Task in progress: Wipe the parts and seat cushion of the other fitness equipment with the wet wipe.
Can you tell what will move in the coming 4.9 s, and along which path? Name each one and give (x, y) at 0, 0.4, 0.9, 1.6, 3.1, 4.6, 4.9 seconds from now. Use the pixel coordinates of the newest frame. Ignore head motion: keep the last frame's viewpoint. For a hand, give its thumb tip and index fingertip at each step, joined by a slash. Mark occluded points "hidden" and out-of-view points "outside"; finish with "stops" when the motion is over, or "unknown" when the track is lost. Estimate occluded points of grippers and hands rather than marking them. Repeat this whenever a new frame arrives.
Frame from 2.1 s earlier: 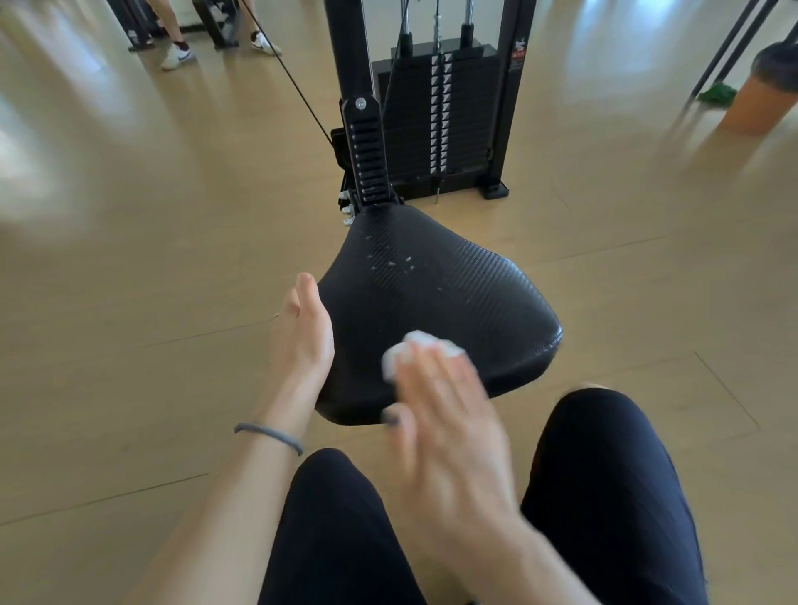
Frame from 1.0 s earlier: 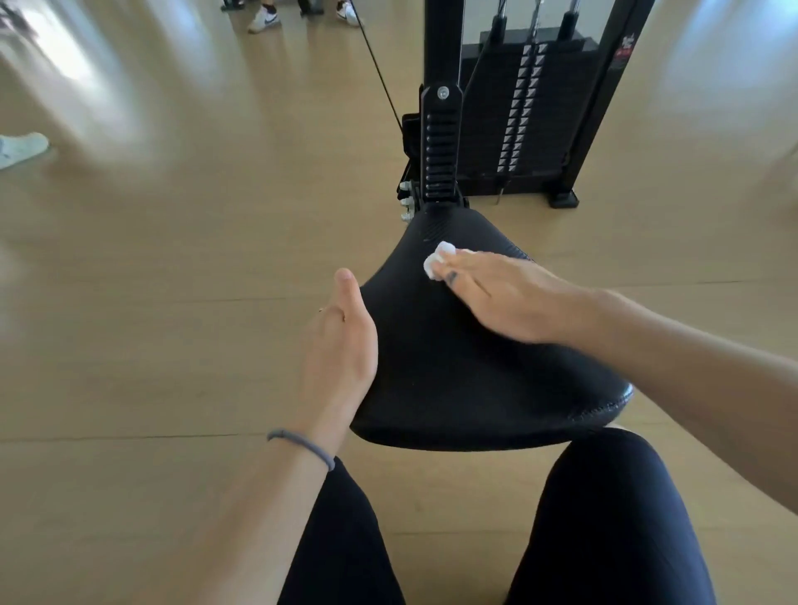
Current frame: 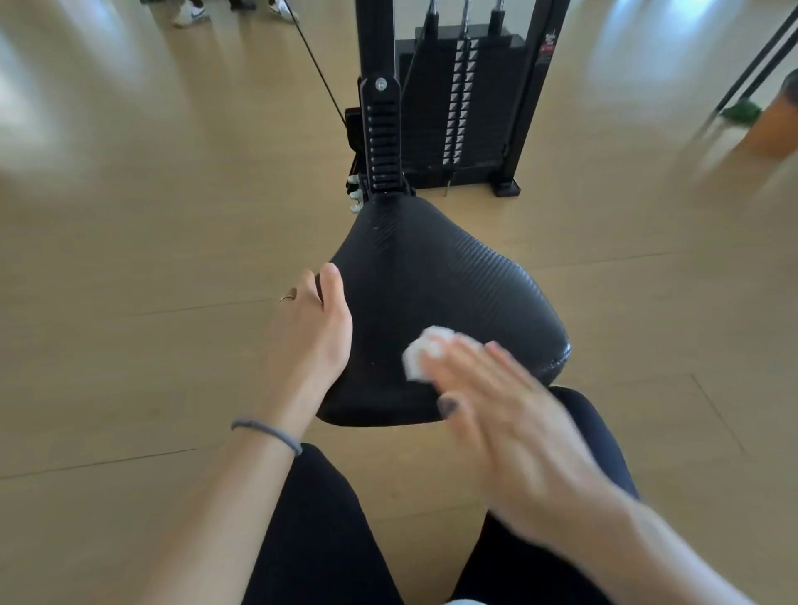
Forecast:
white wet wipe: (428, 349) (374, 248) (342, 245) (408, 196) (304, 292) (482, 308) (565, 315)
left hand: (320, 269)/(325, 273) (310, 262)/(335, 290) (304, 261)/(333, 293) (310, 263)/(329, 310) (234, 282)/(273, 272) (311, 275)/(313, 290) (314, 279)/(323, 299)
right hand: (459, 398)/(417, 380) (395, 255)/(382, 276) (364, 245)/(358, 272) (415, 201)/(409, 225) (297, 312)/(308, 351) (484, 361)/(464, 318) (576, 333)/(530, 344)

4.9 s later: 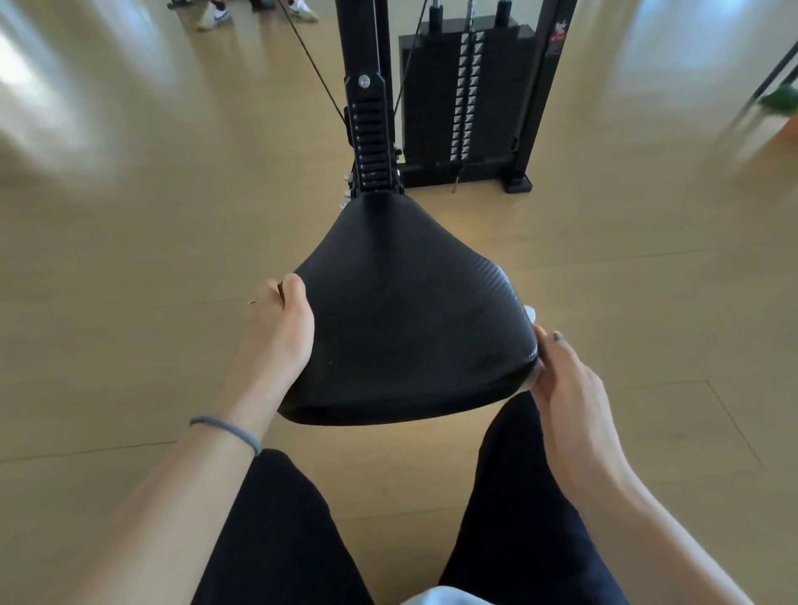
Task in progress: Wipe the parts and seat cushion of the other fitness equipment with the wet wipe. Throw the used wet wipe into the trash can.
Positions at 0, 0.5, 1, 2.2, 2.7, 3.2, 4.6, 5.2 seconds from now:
white wet wipe: (530, 318) (468, 239) (433, 250) outside outside outside hidden hidden
left hand: (281, 278)/(294, 297) (277, 276)/(294, 299) (262, 278)/(290, 311) outside/(275, 39) outside outside unknown
right hand: (539, 337)/(496, 347) (478, 248)/(468, 281) (439, 279)/(420, 265) outside outside outside unknown

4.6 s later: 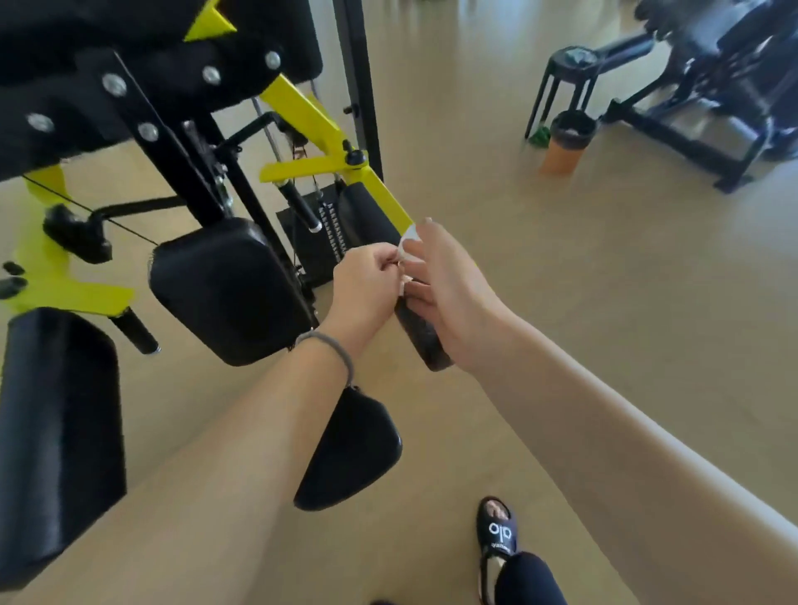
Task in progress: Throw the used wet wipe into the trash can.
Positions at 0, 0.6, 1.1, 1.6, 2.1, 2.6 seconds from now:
white wet wipe: (408, 247) (638, 110) (650, 24) outside outside (619, 31)
left hand: (398, 272)/(404, 286) (631, 110)/(627, 116) (646, 33)/(642, 34) outside outside (617, 14)/(618, 10)
right hand: (416, 232)/(393, 259) (656, 104)/(647, 101) (657, 12)/(643, 15) outside outside (632, 28)/(626, 38)

